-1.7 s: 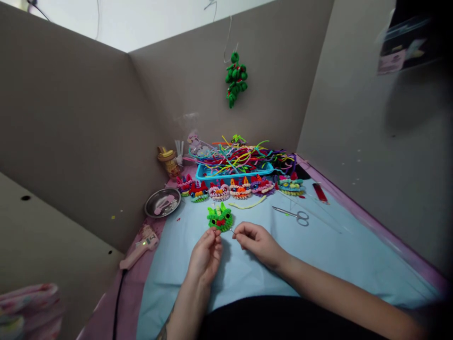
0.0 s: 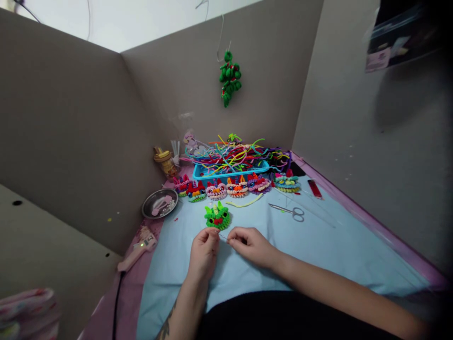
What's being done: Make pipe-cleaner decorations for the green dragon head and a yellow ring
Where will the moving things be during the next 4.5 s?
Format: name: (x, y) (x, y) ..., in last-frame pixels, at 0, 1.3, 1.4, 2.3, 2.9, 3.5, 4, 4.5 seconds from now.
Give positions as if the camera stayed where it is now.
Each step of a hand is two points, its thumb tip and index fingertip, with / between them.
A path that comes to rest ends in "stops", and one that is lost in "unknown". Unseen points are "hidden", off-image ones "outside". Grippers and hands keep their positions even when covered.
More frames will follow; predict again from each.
left hand: (215, 231)/(218, 232) (215, 230)/(216, 232) (215, 230)/(215, 233) (213, 231)/(212, 233) (223, 236)/(224, 240) (225, 234)/(226, 239) (227, 234)/(228, 248) (227, 237)/(227, 239)

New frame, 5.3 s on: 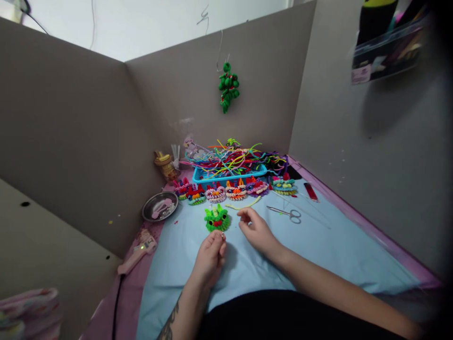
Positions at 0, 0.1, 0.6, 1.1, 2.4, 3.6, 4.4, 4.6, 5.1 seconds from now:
left hand: (223, 232)/(224, 240) (225, 233)/(225, 242) (228, 234)/(226, 245) (226, 234)/(224, 247) (206, 229)/(211, 233) (222, 240)/(221, 250) (218, 235)/(218, 239) (216, 235)/(217, 235) (214, 235)/(215, 237)
right hand: (238, 221)/(237, 219) (232, 231)/(228, 223) (230, 233)/(233, 237) (231, 235)/(229, 216) (238, 227)/(237, 231) (234, 231)/(238, 237) (235, 228)/(234, 231) stops

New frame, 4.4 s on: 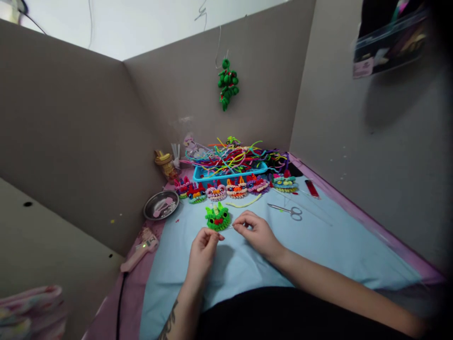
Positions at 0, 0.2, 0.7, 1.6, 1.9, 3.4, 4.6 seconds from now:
left hand: (219, 233)/(219, 236) (216, 233)/(218, 233) (214, 233)/(216, 235) (217, 236)/(215, 236) (216, 236)/(216, 237) (221, 235)/(217, 225) (233, 240)/(234, 246)
right hand: (236, 225)/(235, 228) (236, 225)/(235, 228) (236, 228)/(235, 231) (236, 229)/(236, 235) (236, 230)/(237, 235) (233, 233)/(233, 239) (232, 233)/(234, 239)

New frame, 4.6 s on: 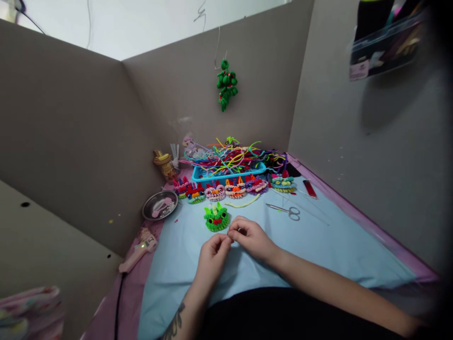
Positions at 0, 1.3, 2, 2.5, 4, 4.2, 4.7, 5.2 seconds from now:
left hand: (231, 240)/(232, 246) (222, 234)/(226, 238) (228, 238)/(231, 242) (227, 240)/(232, 243) (227, 237)/(227, 244) (227, 237)/(227, 245) (229, 239)/(228, 248) (229, 239)/(230, 248)
right hand: (230, 232)/(232, 239) (238, 223)/(240, 234) (232, 234)/(229, 238) (235, 235)/(233, 241) (230, 236)/(228, 238) (230, 234)/(229, 237) (234, 237)/(232, 242) (234, 237)/(233, 244)

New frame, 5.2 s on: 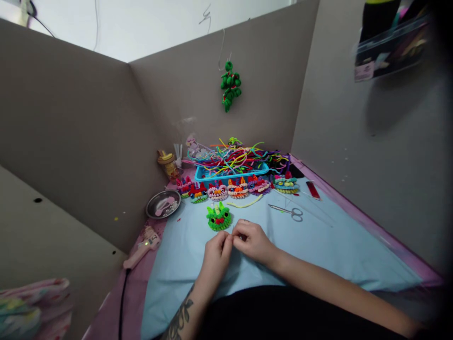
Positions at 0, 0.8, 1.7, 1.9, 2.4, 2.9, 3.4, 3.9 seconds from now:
left hand: (232, 238)/(232, 247) (226, 231)/(228, 241) (229, 232)/(229, 247) (230, 233)/(229, 247) (226, 232)/(227, 244) (224, 233)/(225, 242) (225, 233)/(225, 243) (227, 232)/(229, 242)
right hand: (237, 236)/(236, 243) (240, 228)/(231, 221) (234, 234)/(232, 239) (234, 234)/(233, 238) (236, 233)/(232, 236) (241, 222)/(239, 231) (236, 227)/(237, 229) (230, 233)/(229, 231)

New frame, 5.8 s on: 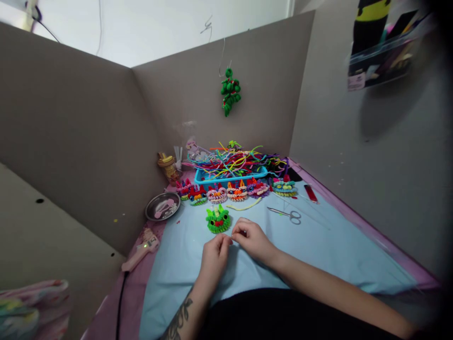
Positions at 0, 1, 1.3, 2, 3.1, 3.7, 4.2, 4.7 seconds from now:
right hand: (234, 235)/(234, 240) (235, 236)/(234, 241) (235, 234)/(236, 240) (235, 232)/(232, 230) (232, 235)/(232, 240) (233, 236)/(234, 240) (238, 238)/(239, 243) (239, 228)/(239, 233)

